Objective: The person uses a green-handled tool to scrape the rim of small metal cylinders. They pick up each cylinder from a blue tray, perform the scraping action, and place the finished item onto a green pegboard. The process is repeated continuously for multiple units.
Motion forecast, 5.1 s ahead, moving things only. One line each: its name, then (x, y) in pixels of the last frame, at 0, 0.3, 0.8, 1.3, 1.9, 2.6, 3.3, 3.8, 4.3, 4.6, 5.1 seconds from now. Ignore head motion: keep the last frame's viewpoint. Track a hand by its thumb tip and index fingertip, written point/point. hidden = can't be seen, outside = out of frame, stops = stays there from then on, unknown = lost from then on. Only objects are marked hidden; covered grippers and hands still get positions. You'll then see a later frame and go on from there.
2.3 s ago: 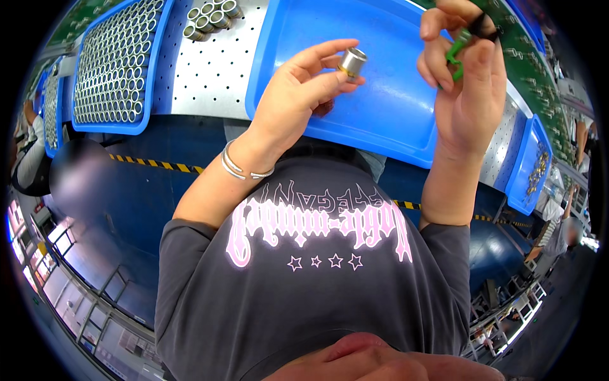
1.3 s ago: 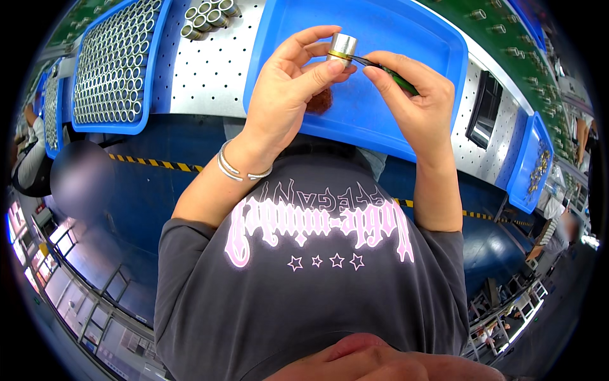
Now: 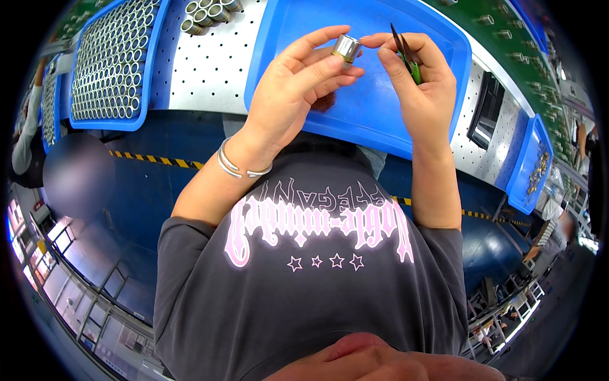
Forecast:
green-handled snips: (407, 57) (403, 67) (407, 80) (404, 81) (394, 79) (413, 35) (469, 13) (415, 44) (389, 76) (420, 64) (391, 73)
small metal cylinder with yellow band: (345, 50) (347, 56) (352, 63) (345, 46) (362, 39) (379, 33) outside outside outside outside hidden
small metal cylinder with yellow band: hidden hidden hidden hidden hidden hidden (459, 11) (383, 51) (362, 55) (350, 57) (355, 62)
left hand: (340, 61)/(344, 33) (348, 72)/(351, 40) (345, 71)/(361, 52) (348, 61)/(347, 29) unknown
right hand: (382, 52)/(383, 44) (378, 59)/(380, 50) (387, 69)/(391, 64) (380, 81)/(390, 61) (378, 76)/(379, 66) (392, 37)/(388, 29) (462, 10)/(468, 11) (399, 46)/(390, 45) (383, 76)/(383, 59) (388, 66)/(390, 60) (369, 73)/(374, 66)

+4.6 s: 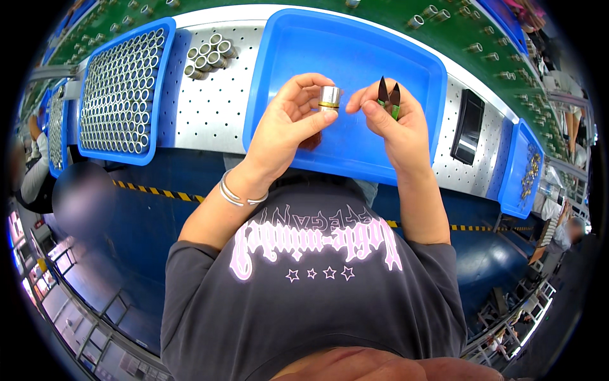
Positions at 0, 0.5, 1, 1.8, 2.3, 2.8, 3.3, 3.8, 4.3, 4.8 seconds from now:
green-handled snips: (388, 99) (366, 109) (372, 107) (378, 100) (371, 101) (369, 87) (369, 100) (376, 97) (381, 91) (362, 113)
small metal cylinder with yellow band: (329, 99) (334, 103) (335, 98) (332, 90) (332, 91) (331, 90) (326, 86) (347, 103) (352, 94) (337, 97)
left hand: (335, 113)/(329, 79) (339, 122)/(341, 86) (334, 114)/(336, 80) (329, 101)/(330, 74) (327, 102)/(329, 76) (330, 102)/(329, 74) (327, 99)/(323, 69) (324, 107)/(330, 99) (330, 125)/(331, 125) (337, 115)/(334, 76)
right hand: (360, 105)/(363, 99) (347, 112)/(351, 104) (351, 111)/(360, 103) (354, 103)/(362, 96) (352, 104)/(356, 94) (351, 90)/(360, 76) (351, 103)/(356, 88) (357, 101)/(356, 96) (363, 93)/(362, 88) (350, 116)/(345, 102)

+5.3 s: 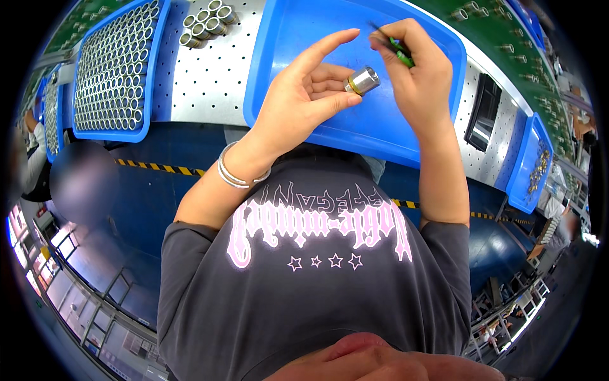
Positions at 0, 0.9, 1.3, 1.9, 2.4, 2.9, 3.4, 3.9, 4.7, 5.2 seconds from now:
green-handled snips: (395, 47) (464, 59) (470, 60) (384, 71) (385, 77) (363, 81) (393, 70) (396, 61) (426, 67) (381, 83)
small metal cylinder with yellow band: (362, 82) (345, 59) (346, 64) (335, 48) (342, 53) (334, 48) (335, 55) (337, 57) (337, 57) (344, 54)
left hand: (358, 98)/(354, 41) (341, 69)/(345, 41) (347, 79)/(347, 46) (332, 57)/(333, 31) (338, 65)/(337, 33) (332, 60)/(332, 30) (325, 56)/(335, 35) (339, 74)/(340, 41) (337, 68)/(344, 42) (342, 73)/(338, 34)
right hand: (382, 45)/(382, 39) (427, 52)/(422, 50) (430, 48)/(424, 44) (366, 73)/(371, 56) (367, 74)/(370, 63) (337, 84)/(347, 74) (370, 66)/(375, 57) (371, 58)/(374, 52) (401, 62)/(411, 47) (364, 81)/(364, 66)

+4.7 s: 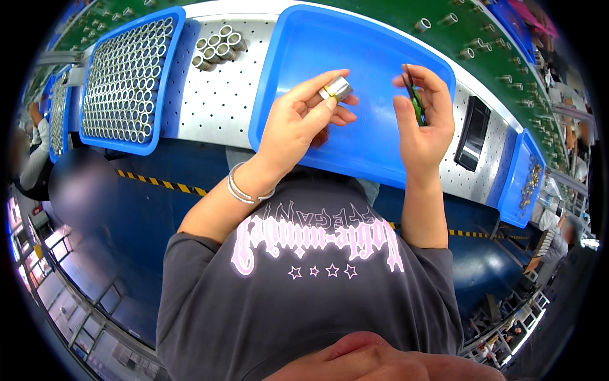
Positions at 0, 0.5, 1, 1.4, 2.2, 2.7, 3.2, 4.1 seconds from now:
green-handled snips: (414, 96) (374, 113) (378, 120) (388, 118) (418, 6) (472, 59) (381, 98) (383, 120)
small metal cylinder with yellow band: (336, 90) (350, 89) (358, 93) (364, 96) (430, 6) (434, 11) stops
small metal cylinder with yellow band: (467, 53) (467, 53) (467, 53) (467, 53) (467, 53) (464, 58) (351, 94) (355, 105)
right hand: (392, 93)/(401, 79) (359, 110)/(359, 97) (363, 115)/(361, 104) (370, 110)/(368, 101) (413, 7)/(415, 2) (471, 59)/(474, 59) (368, 100)/(368, 86) (368, 119)/(368, 110)

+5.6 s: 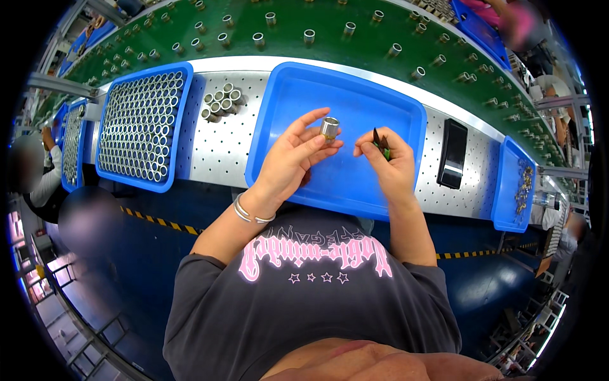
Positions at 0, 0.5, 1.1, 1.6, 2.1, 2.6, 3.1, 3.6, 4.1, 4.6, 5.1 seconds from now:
green-handled snips: (381, 145) (375, 135) (408, 126) (394, 124) (402, 87) (449, 105) (356, 139) (356, 145) (357, 146) (355, 142) (364, 136)
small metal cylinder with yellow band: (329, 129) (341, 147) (329, 134) (330, 134) (342, 146) (335, 141) (320, 125) (324, 130) stops
left hand: (324, 137)/(327, 111) (335, 157)/(338, 123) (325, 140)/(328, 118) (327, 142)/(330, 120) (338, 155)/(340, 126) (332, 150)/(334, 125) (319, 134)/(319, 113) (323, 140)/(321, 117) (323, 141)/(322, 117) stops
right hand: (362, 145)/(360, 141) (362, 140)/(364, 135) (386, 128)/(383, 132) (372, 128)/(368, 130) (390, 81)/(382, 85) (437, 98)/(421, 99) (345, 142)/(347, 128) (344, 144)/(343, 137) (345, 145)/(345, 140) (344, 146)/(344, 134) (347, 135)/(348, 129)

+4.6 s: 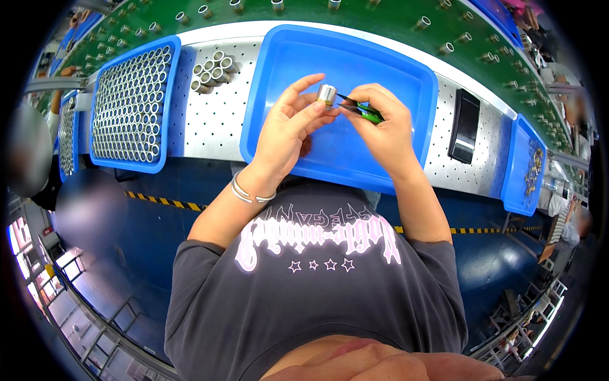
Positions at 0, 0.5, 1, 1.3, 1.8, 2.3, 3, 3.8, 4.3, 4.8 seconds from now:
green-handled snips: (362, 109) (372, 101) (369, 109) (368, 100) (379, 107) (375, 115) (374, 113) (363, 116) (379, 114) (374, 107)
small metal cylinder with yellow band: (326, 95) (330, 96) (329, 100) (339, 108) (345, 101) (343, 103) (342, 105) (334, 106) (332, 102) (340, 109)
left hand: (324, 102)/(324, 80) (324, 104)/(328, 80) (332, 112)/(333, 85) (339, 119)/(343, 92) (335, 112)/(334, 105) (333, 111)/(330, 109) (333, 114)/(331, 113) (332, 114)/(325, 118) (325, 108)/(321, 111) (323, 104)/(344, 99)
right hand: (350, 113)/(349, 100) (353, 100)/(353, 94) (351, 106)/(352, 96) (352, 103)/(348, 100) (355, 104)/(356, 105) (350, 111)/(355, 110) (350, 111)/(353, 111) (343, 116)/(342, 102) (353, 110)/(357, 99) (354, 110)/(352, 102)

